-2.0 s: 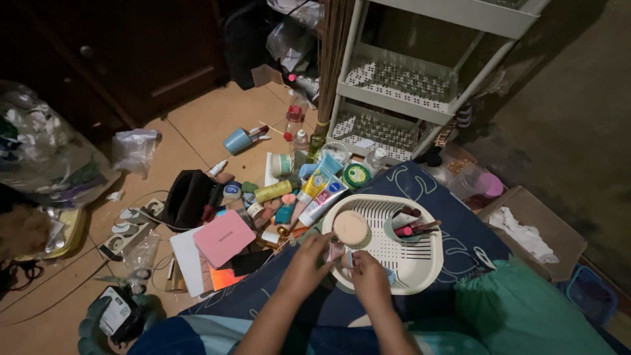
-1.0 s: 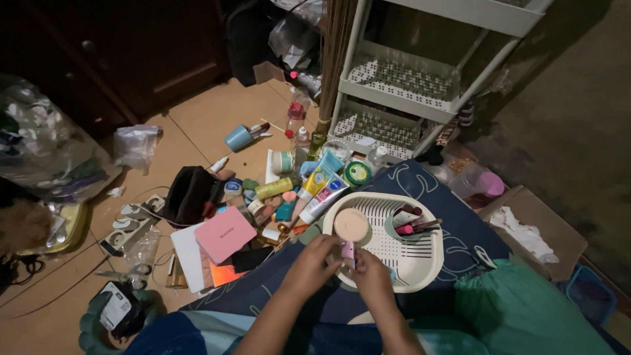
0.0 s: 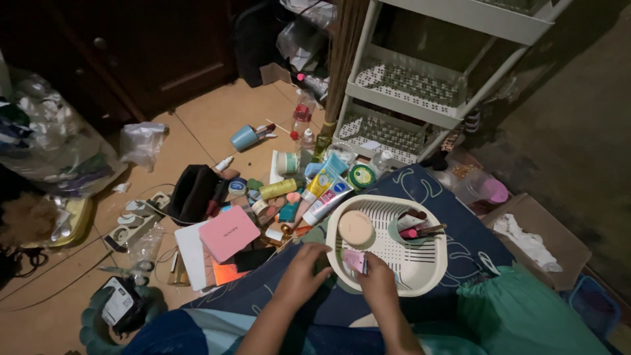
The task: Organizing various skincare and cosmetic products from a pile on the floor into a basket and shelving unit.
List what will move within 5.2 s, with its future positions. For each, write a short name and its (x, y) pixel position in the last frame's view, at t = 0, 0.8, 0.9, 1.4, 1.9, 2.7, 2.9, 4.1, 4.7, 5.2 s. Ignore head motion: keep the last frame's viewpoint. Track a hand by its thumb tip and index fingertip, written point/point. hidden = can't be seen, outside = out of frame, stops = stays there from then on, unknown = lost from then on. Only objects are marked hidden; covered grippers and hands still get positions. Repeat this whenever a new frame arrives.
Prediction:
small pink-purple makeup case: (354, 260) (344, 253) (343, 252) (342, 253) hidden hidden hidden hidden hidden hidden
pink Skintific palette: (230, 234) (230, 234) (230, 234) (230, 234) (230, 234) (232, 231) (234, 232) (204, 255) (193, 259) (193, 259)
left hand: (330, 272)/(328, 249) (342, 270)/(338, 244) (342, 266)/(337, 237) (327, 263)/(311, 231) (267, 252)/(230, 222) (248, 247)/(225, 213) (242, 254)/(223, 218) (216, 277)/(183, 245) (237, 262)/(227, 240) (200, 275)/(237, 239)
right hand: (357, 273)/(363, 253) (353, 269)/(352, 247) (353, 267)/(353, 248) (354, 267)/(359, 245) (296, 266)/(311, 234) (276, 250)/(293, 224) (280, 251)/(296, 226) (287, 256)/(297, 230) (281, 247)/(295, 221) (316, 225)/(292, 214)

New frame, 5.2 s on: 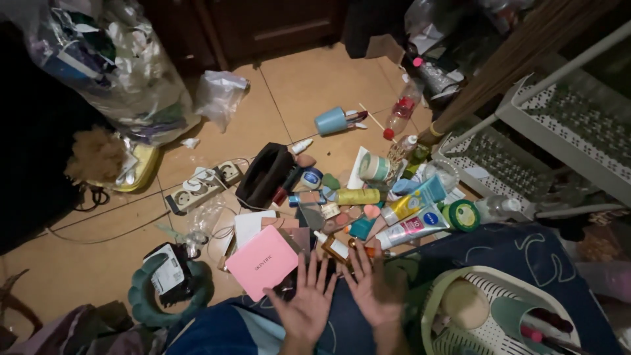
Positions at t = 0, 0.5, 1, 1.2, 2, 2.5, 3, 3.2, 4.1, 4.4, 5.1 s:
blue rectangular makeup compact: (305, 198) (305, 198) hidden hidden hidden (346, 237) outside outside (462, 345) (462, 351) outside
left hand: (263, 284)/(306, 251) (269, 271)/(300, 242) (296, 204)/(296, 202) (293, 203)/(292, 199) (289, 198)/(288, 200) (326, 251)/(321, 233) (458, 350)/(467, 320) (445, 345)/(455, 312) (443, 347)/(448, 305) (445, 352)/(450, 308) (444, 353)/(440, 308)
right hand: (406, 271)/(374, 240) (392, 256)/(370, 235) (362, 252)/(362, 235) (361, 250)/(359, 238) (354, 252)/(354, 238) (350, 267)/(356, 241) (493, 354)/(511, 335) outside/(515, 343) (439, 335)/(451, 315) (454, 339)/(464, 317) outside/(479, 342)

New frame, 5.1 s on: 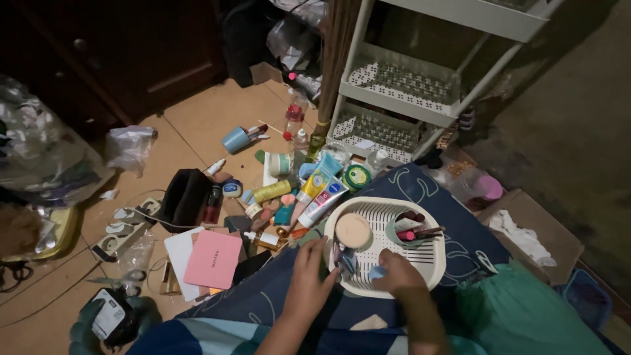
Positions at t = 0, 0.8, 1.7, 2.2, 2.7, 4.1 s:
round light blue powder puff: (378, 273) (356, 229) stops
left hand: (337, 271)/(324, 238) (348, 242)/(345, 217) (258, 228)/(249, 217) (245, 208)/(244, 208) (247, 214)/(248, 214) (331, 242)/(332, 231)
right hand: (374, 284)/(383, 266) (363, 230)/(370, 223) (318, 258)/(325, 240) (284, 267)/(290, 253) (278, 265)/(285, 252) (366, 240)/(375, 231)

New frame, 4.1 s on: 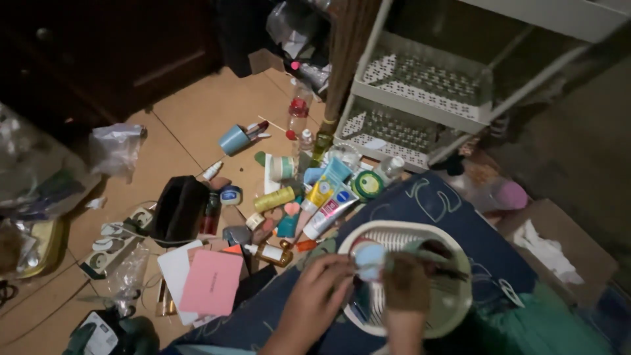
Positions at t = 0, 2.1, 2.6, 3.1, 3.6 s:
right hand: (381, 269)/(391, 259) (292, 223)/(293, 218) (283, 222)/(283, 223) (262, 222)/(265, 210) (279, 215)/(287, 213)

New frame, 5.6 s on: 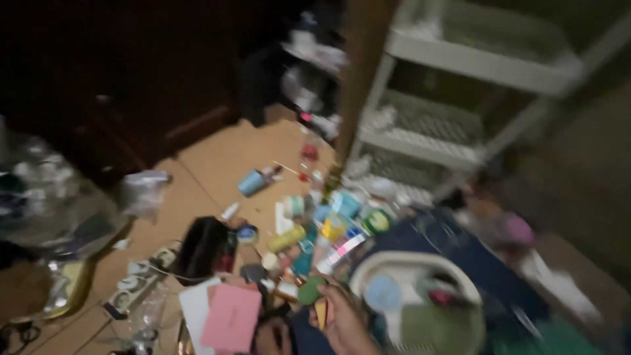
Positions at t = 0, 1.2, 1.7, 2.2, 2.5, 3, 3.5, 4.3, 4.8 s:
green makeup puff: (311, 291) (424, 336) (430, 349) stops
pink heart-shaped makeup puff: hidden hidden hidden (451, 327) (434, 324) stops
left hand: (281, 344)/(275, 329) outside/(361, 346) outside/(359, 347) outside/(359, 346) outside/(365, 347) outside/(383, 344) outside (357, 332)/(338, 297) (305, 336)/(297, 322)
right hand: (326, 289)/(315, 279) (423, 325)/(429, 317) (442, 318)/(442, 305) (450, 325)/(448, 308) (436, 329)/(445, 311) (455, 343)/(456, 335) (470, 320)/(456, 310) outside/(367, 335) (367, 354)/outside

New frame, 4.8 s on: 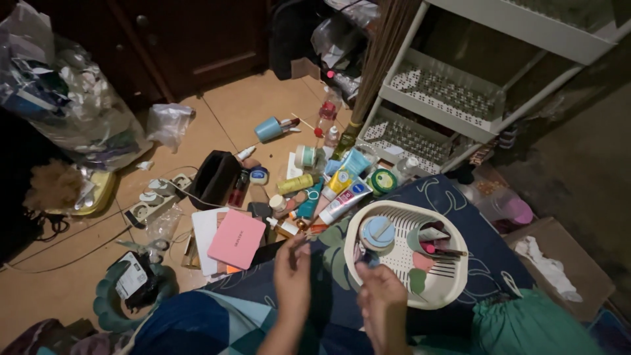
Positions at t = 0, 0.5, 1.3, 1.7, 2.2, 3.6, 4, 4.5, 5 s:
left hand: (307, 250)/(302, 238) (384, 316)/(378, 288) (382, 319)/(382, 311) (340, 273)/(332, 275) (331, 272)/(332, 274) (331, 272)/(336, 272) (332, 273)/(336, 268) (331, 274)/(337, 272) (325, 275)/(335, 275)
right hand: (360, 270)/(362, 278) (444, 229)/(413, 241) (454, 233)/(425, 244) (356, 266)/(348, 260) (341, 280)/(337, 269) (343, 276)/(334, 281) (339, 279)/(330, 277) (334, 288)/(335, 287) (337, 278)/(333, 277)

